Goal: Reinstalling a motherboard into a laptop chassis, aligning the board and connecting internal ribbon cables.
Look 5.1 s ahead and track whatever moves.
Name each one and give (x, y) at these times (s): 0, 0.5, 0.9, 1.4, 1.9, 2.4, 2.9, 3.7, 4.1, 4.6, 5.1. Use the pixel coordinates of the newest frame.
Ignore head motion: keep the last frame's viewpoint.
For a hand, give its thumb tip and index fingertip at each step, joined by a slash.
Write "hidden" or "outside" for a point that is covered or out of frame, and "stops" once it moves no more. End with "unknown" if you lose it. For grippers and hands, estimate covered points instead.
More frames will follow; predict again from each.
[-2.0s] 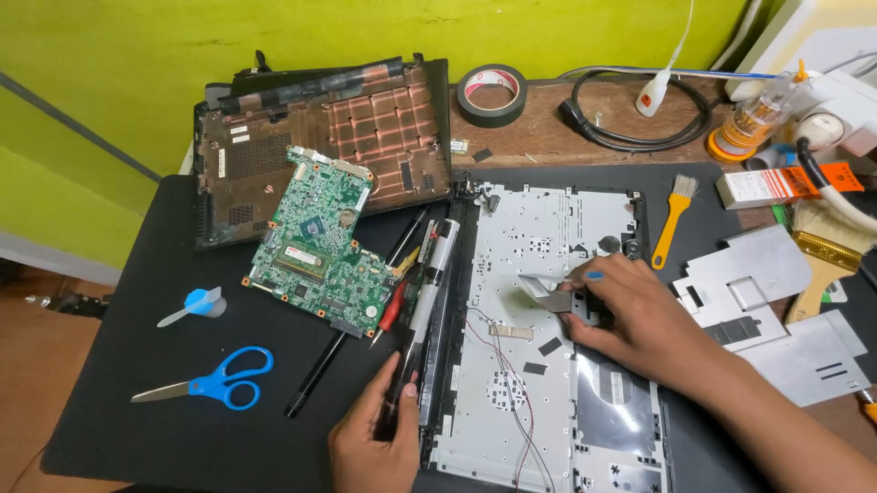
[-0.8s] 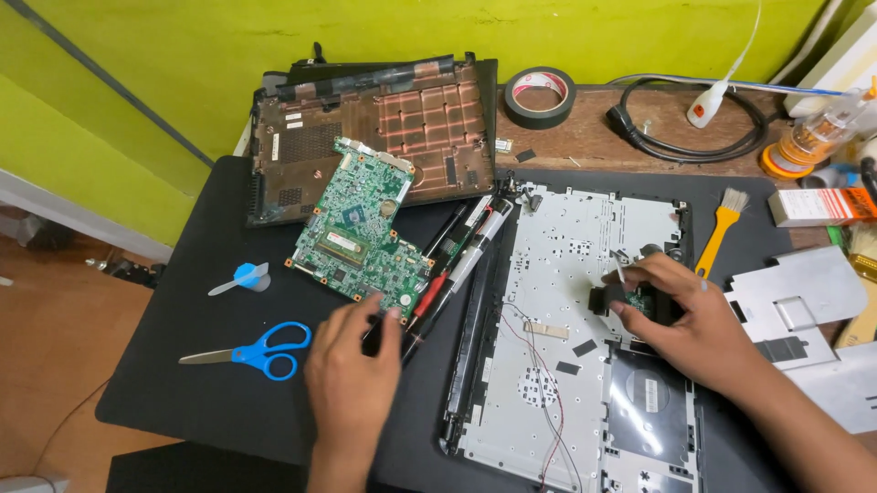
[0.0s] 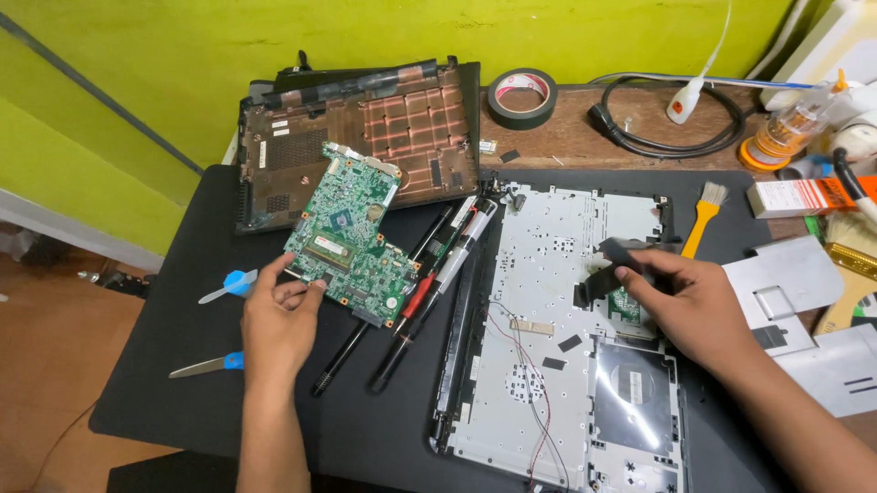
green laptop motherboard: (345, 237) (334, 231) (318, 210) (547, 211) (565, 229) (572, 229) (577, 225) (583, 217) (574, 213) (560, 214) (571, 216)
black flat ribbon cable: (604, 275) (610, 273) (625, 267) (627, 247) stops
left hand: (319, 283)/(291, 255) (292, 269)/(261, 261) (269, 266)/(224, 281) (468, 202)/(446, 200) (492, 219)/(473, 228) (507, 229)/(491, 232) (513, 230)/(495, 232) (507, 225)/(488, 230) (495, 220)/(482, 227) (486, 213)/(473, 221) (494, 222)/(482, 226)
right hand: (623, 273)/(613, 267) (620, 273)/(621, 282) (642, 255)/(636, 278) (707, 217)/(685, 193) (669, 237)/(669, 210) (678, 233)/(678, 212) (674, 242)/(685, 211) (685, 233)/(686, 197) (691, 233)/(691, 199) (690, 238)/(677, 210) (688, 237)/(684, 206)

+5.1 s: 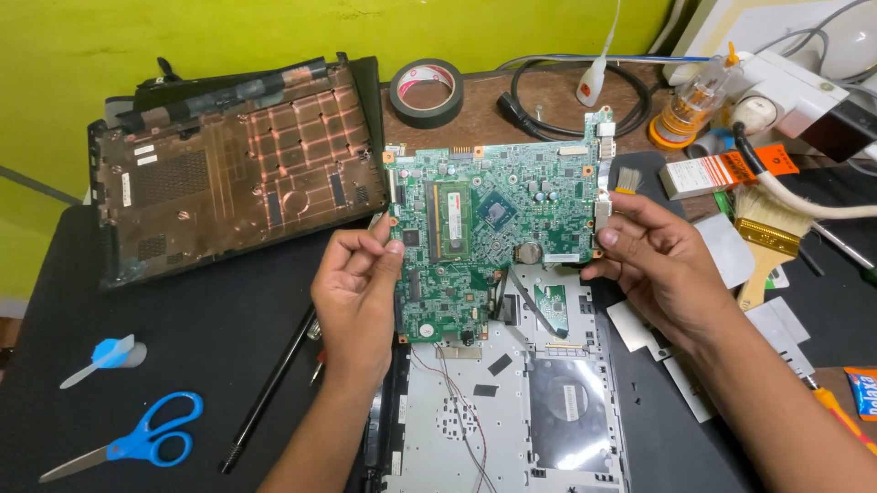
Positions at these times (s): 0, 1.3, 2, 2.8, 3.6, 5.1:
green laptop motherboard: (486, 226) (484, 187) (494, 242) (510, 234) (479, 244) (489, 269)
left hand: (397, 249)/(383, 256) (430, 269)/(417, 220) (448, 282)/(438, 246) (435, 266)/(430, 227) (418, 267)/(406, 230) (449, 353)/(450, 338)
right hand: (605, 238)/(598, 204) (604, 266)/(599, 218) (542, 339)/(560, 214) (542, 324)/(558, 208) (578, 266)/(566, 243) (484, 350)/(473, 323)

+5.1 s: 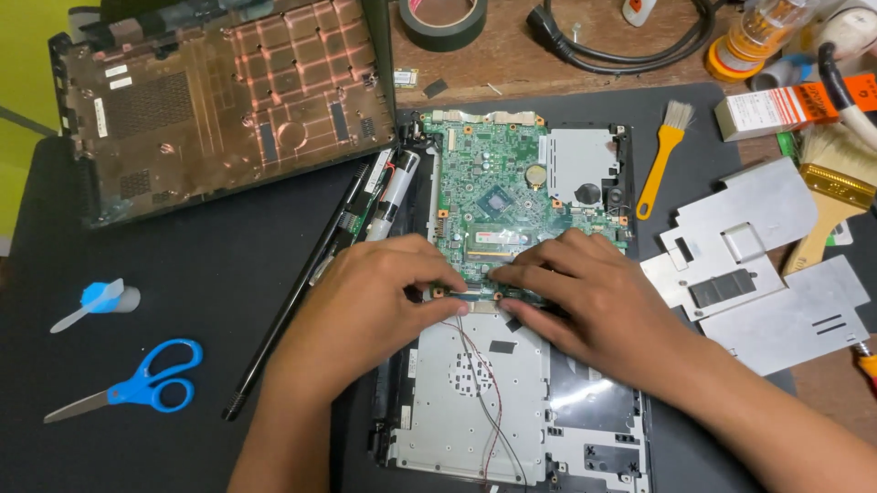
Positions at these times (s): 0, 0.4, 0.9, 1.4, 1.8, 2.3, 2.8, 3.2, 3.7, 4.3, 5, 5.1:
green laptop motherboard: (513, 219) (505, 217) (503, 219) (507, 219) (507, 217) (512, 217) (527, 202) (528, 212) (515, 214) (508, 214) stops
black and silver battery cell pack: (381, 222) (381, 222) (381, 222) (381, 222) (381, 222) (381, 222) (346, 234) hidden hidden hidden hidden hidden
long black plastic strip: (297, 286) (297, 286) (297, 286) (297, 286) (297, 286) (297, 286) (247, 365) (232, 345) (279, 291) stops
left hand: (463, 313)/(465, 296) (454, 298)/(447, 304) (430, 251)/(436, 226) (436, 251)/(434, 229) (437, 249)/(437, 228) (408, 235)/(401, 216) (377, 226)/(364, 195) (394, 192)/(393, 161) (435, 154)/(433, 144) (413, 148)/(421, 140) (431, 142)/(441, 113) (435, 178)/(446, 149)
right hand: (504, 311)/(492, 280) (478, 297)/(474, 272) (491, 306)/(493, 269) (527, 315)/(528, 204) (527, 315)/(525, 204) (535, 313)/(539, 216) (551, 295)/(569, 209) (556, 308)/(570, 227) (542, 305)/(562, 231) (531, 307)/(558, 235) (530, 308)/(527, 209) (528, 308)/(528, 208)

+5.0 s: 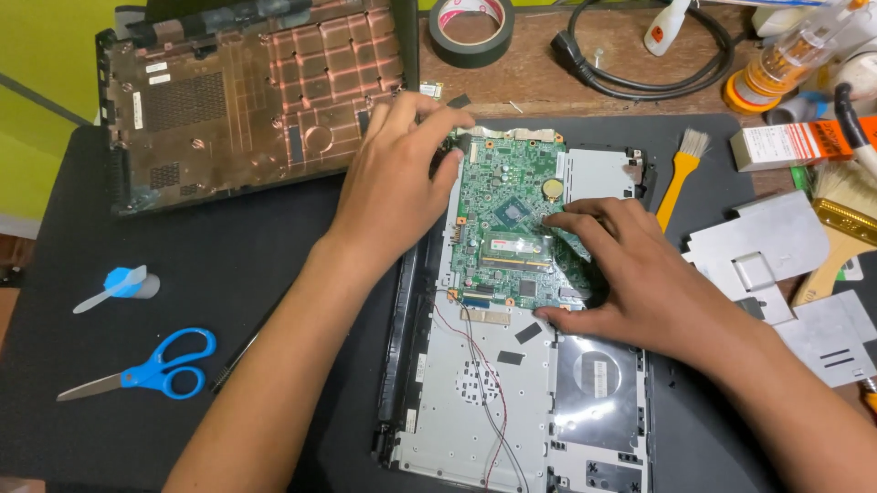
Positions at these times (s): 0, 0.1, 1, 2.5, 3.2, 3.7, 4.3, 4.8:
left hand: (456, 154)/(468, 126) (458, 188)/(471, 162) (478, 310)/(485, 271) (475, 325)/(484, 272) (476, 325)/(485, 272) (477, 326)/(480, 283) stops
right hand: (542, 321)/(545, 224) (539, 321)/(547, 223) (674, 244)/(661, 235) (659, 242)/(634, 211) (649, 219)/(615, 201) (617, 232)/(599, 214) (596, 220)/(588, 226) (606, 222)/(582, 222)

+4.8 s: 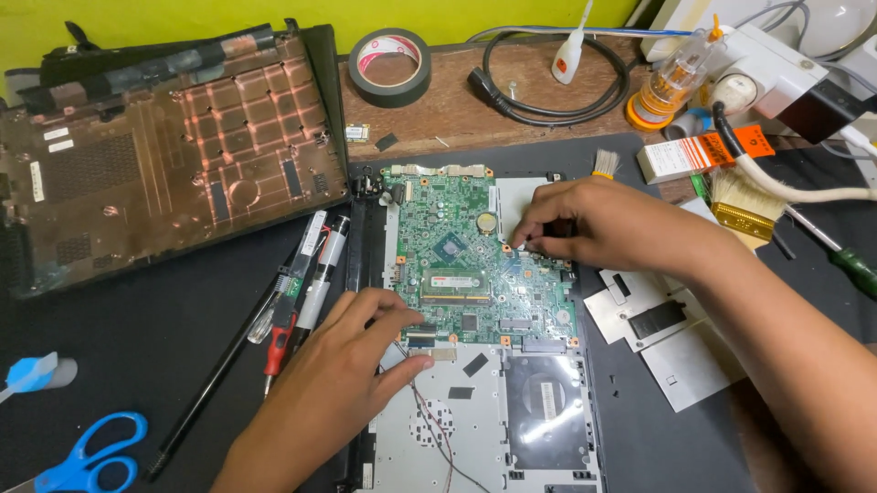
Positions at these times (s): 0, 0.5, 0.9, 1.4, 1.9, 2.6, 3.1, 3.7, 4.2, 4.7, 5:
left hand: (425, 366)/(422, 322) (425, 368)/(422, 322) (425, 368)/(422, 324) (430, 367)/(423, 319) (399, 296)/(386, 259) (456, 202)/(446, 163) (446, 175)/(439, 176) (451, 180)/(442, 179) (441, 176)/(439, 179) (443, 166)/(438, 172) (446, 166)/(441, 172)
right hand: (536, 248)/(514, 250) (528, 237)/(520, 247) (529, 245)/(518, 249) (521, 243)/(510, 250) (547, 366)/(545, 251) (548, 368)/(547, 249) (546, 371)/(552, 254) (546, 383)/(548, 274) (553, 369)/(554, 267) (553, 359)/(558, 252) (557, 361)/(559, 254)

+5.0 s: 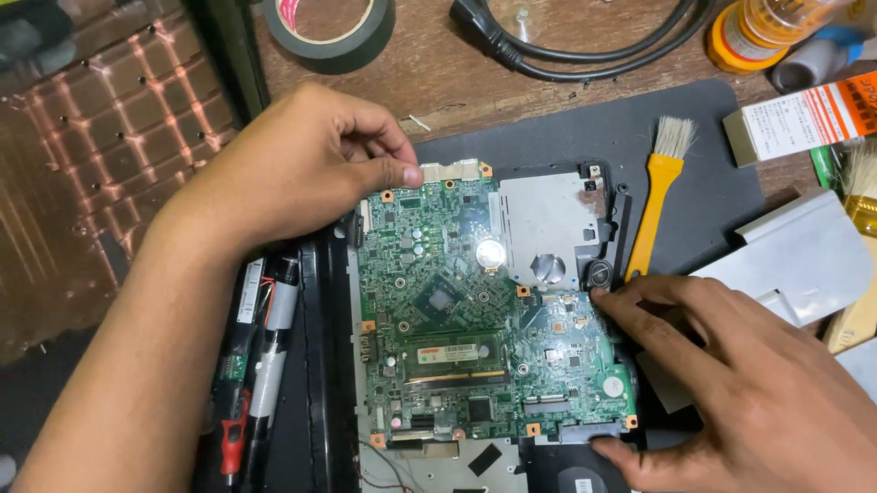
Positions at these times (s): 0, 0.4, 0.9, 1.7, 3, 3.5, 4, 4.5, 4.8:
green laptop motherboard: (470, 323) (465, 322) (467, 319) (468, 319) (481, 338) (480, 333) (473, 334) (465, 338) (465, 334)
left hand: (423, 176)/(416, 185) (411, 181)/(413, 189) (422, 198)/(418, 176) (421, 205)/(413, 194) (648, 245)/(671, 192) (598, 210)/(624, 202) (569, 280)/(550, 281) (578, 279)/(581, 276) (596, 267)/(614, 283)
right hand: (594, 445)/(599, 294) (600, 446)/(598, 294) (596, 441)/(596, 296) (597, 448)/(596, 305) (615, 414)/(618, 305) (616, 411)/(618, 305) (588, 442)/(608, 303) (581, 464)/(602, 307) (587, 462)/(608, 299)

